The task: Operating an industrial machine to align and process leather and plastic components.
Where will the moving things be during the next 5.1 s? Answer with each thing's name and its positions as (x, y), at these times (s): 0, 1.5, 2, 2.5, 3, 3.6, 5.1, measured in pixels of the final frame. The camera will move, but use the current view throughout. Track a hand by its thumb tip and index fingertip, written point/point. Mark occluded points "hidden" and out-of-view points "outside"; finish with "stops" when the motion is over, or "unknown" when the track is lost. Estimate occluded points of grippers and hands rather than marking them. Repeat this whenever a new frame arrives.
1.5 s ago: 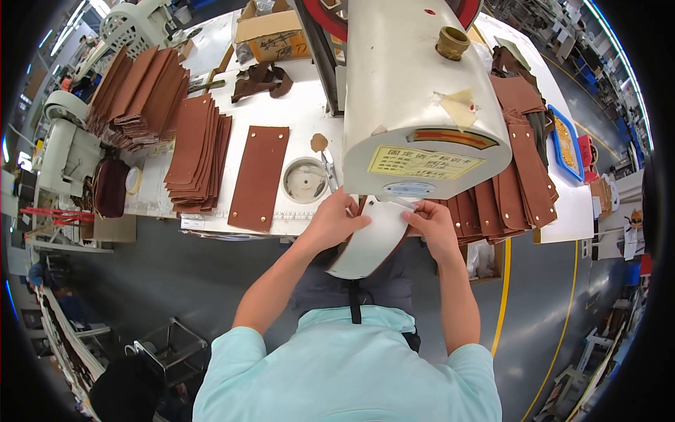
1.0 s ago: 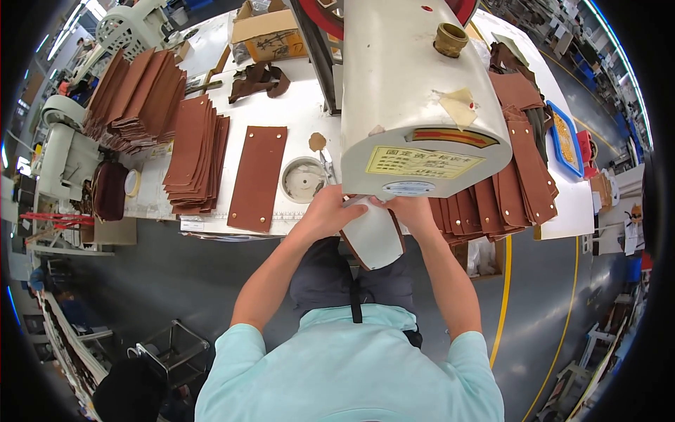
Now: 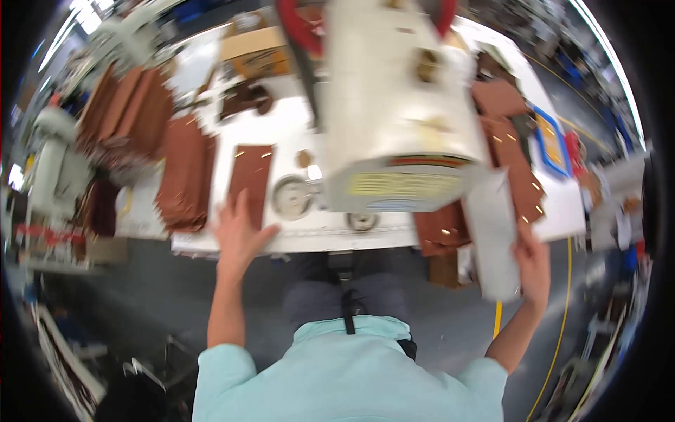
brown leather panel with white backing: (493, 232) (516, 175) stops
brown leather panel with white backing: (250, 186) (201, 216) (343, 292) (372, 251) (371, 246) (362, 246) (344, 257)
left hand: (275, 231)/(246, 194) (185, 238)/(185, 234) (322, 268)/(316, 246) (358, 219)/(357, 215) (354, 221)/(353, 210) (349, 223)/(354, 207) (349, 232)/(355, 212)
right hand: (516, 247)/(517, 227) (355, 273)/(351, 266) (353, 271)/(344, 261) (397, 217)/(386, 215) (395, 215)/(386, 214) (364, 214)/(364, 197) (362, 213)/(363, 194)

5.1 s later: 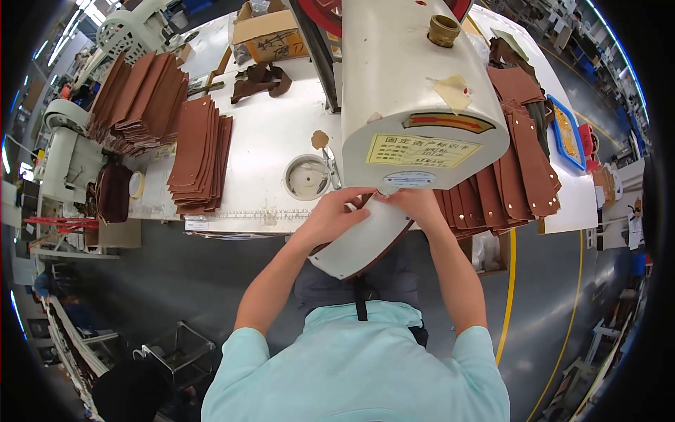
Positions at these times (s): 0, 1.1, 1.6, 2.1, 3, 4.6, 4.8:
brown leather panel with white backing: (361, 238) (378, 226) (373, 228) (383, 240) hidden (528, 158) (528, 158)
stack of brown leather panels: (200, 158) (200, 158) (200, 158) (200, 158) (208, 153) (269, 172) (269, 172)
brown leather panel with white backing: (191, 141) (191, 141) (191, 141) (191, 141) (194, 143) (292, 233) (327, 281)
left hand: (366, 213)/(372, 194) (366, 213)/(365, 193) (363, 201)/(362, 195) (361, 203)/(359, 194) (204, 170)/(190, 163) (264, 257)/(257, 248) (289, 298)/(286, 285)
right hand: (380, 195)/(381, 177) (402, 197)/(399, 194) (373, 190)/(380, 185) (394, 245)/(396, 236) unknown

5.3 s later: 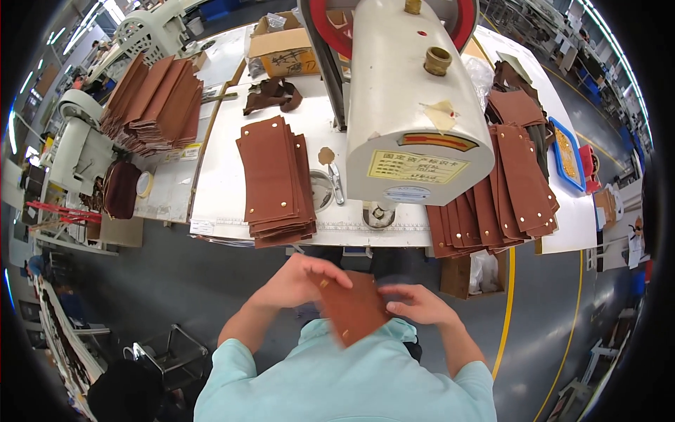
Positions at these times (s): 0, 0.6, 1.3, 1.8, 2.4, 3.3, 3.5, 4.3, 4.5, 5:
brown leather panel with white backing: (352, 306) (380, 255) (383, 247) (379, 242) (381, 242) (377, 265) (360, 256) (366, 253) (378, 251) (378, 244)
left hand: (338, 300)/(348, 284) (373, 217)/(373, 209) (372, 221)/(372, 213) (366, 226)/(369, 210) (372, 217)/(373, 201) (319, 276)/(327, 251) (352, 257)/(357, 237) (371, 222)/(374, 210) (368, 233)/(366, 212) (368, 220)/(372, 207)
right hand: (389, 306)/(382, 287) (405, 230)/(393, 228) (413, 223)/(401, 222) (384, 216)/(383, 205) (383, 215)/(384, 199) (419, 239)/(421, 236) (391, 216)/(388, 205) (402, 230)/(401, 225) (408, 228)/(406, 224) (385, 209)/(385, 194)

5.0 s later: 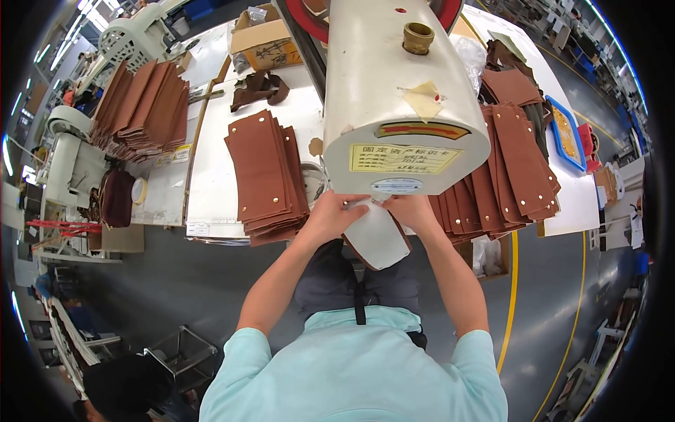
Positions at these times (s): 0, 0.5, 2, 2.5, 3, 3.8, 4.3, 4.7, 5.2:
brown leather panel with white backing: (374, 233) (382, 237) (524, 168) stops
brown leather panel with white backing: (256, 165) (256, 165) (250, 169) (298, 295) (394, 251) (388, 236) (385, 235) (385, 235) (373, 234)
left hand: (362, 210)/(366, 196) (360, 214)/(355, 201) (233, 173)/(223, 162) (262, 291)/(260, 281) (363, 284)/(364, 281) (372, 216)/(367, 204) (369, 205)/(368, 194) (367, 209)/(368, 195) (364, 209)/(365, 196)
right hand: (380, 197)/(379, 181) (395, 239)/(398, 232) (424, 242)/(424, 236) (350, 304)/(332, 259) (414, 250)/(416, 216) (409, 215)/(401, 214) (409, 207)/(400, 207) (410, 206)/(403, 206) (377, 204)/(375, 194)

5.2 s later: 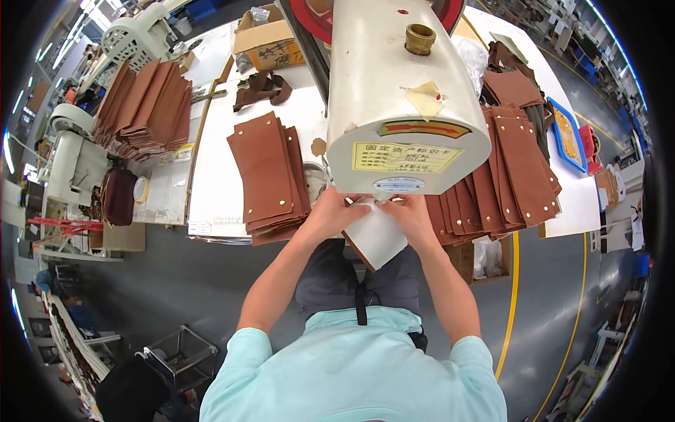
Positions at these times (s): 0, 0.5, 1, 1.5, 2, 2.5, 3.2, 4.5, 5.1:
brown leather panel with white backing: (376, 234) (378, 238) (385, 249) (356, 246) (365, 238) (383, 232) (378, 238) (526, 175) (526, 175)
brown leather panel with white backing: (260, 167) (260, 167) (260, 167) (260, 167) (260, 167) (260, 167) (260, 167) (256, 170) (318, 294)
left hand: (367, 210)/(369, 197) (371, 209)/(371, 188) (365, 210)/(365, 190) (340, 248)/(345, 229) (370, 210)/(370, 198) (364, 224)/(362, 205) (369, 207)/(370, 195) (206, 144)/(204, 132) (310, 253)/(319, 231)
right hand: (380, 204)/(378, 195) (385, 205)/(386, 190) (415, 271)/(417, 261) (391, 202)/(392, 197) (392, 203)/(393, 191) (398, 207)/(396, 201) (392, 217)/(396, 212) (446, 215)/(450, 196) (328, 274)/(317, 257)

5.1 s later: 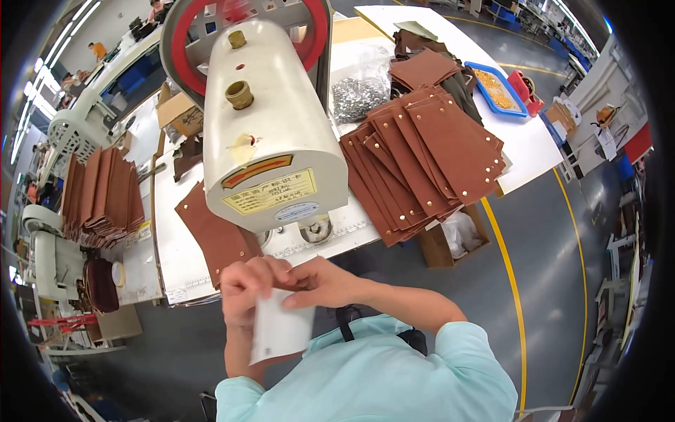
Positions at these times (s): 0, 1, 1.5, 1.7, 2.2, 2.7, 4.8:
brown leather panel with white backing: (282, 325) (337, 254) (339, 251) (339, 249) (331, 252) (332, 252) (323, 259)
left hand: (256, 291)/(258, 270) (319, 232)/(315, 222) (318, 237)/(315, 229) (317, 237)/(313, 228) (313, 235)/(311, 219) (316, 234)/(311, 215) (318, 238)/(317, 224)
right hand: (288, 305)/(276, 292) (353, 221)/(345, 221) (356, 222)/(347, 220) (355, 221)/(349, 219) (322, 224)/(318, 209) (324, 227)/(320, 211) (337, 227)/(338, 216)

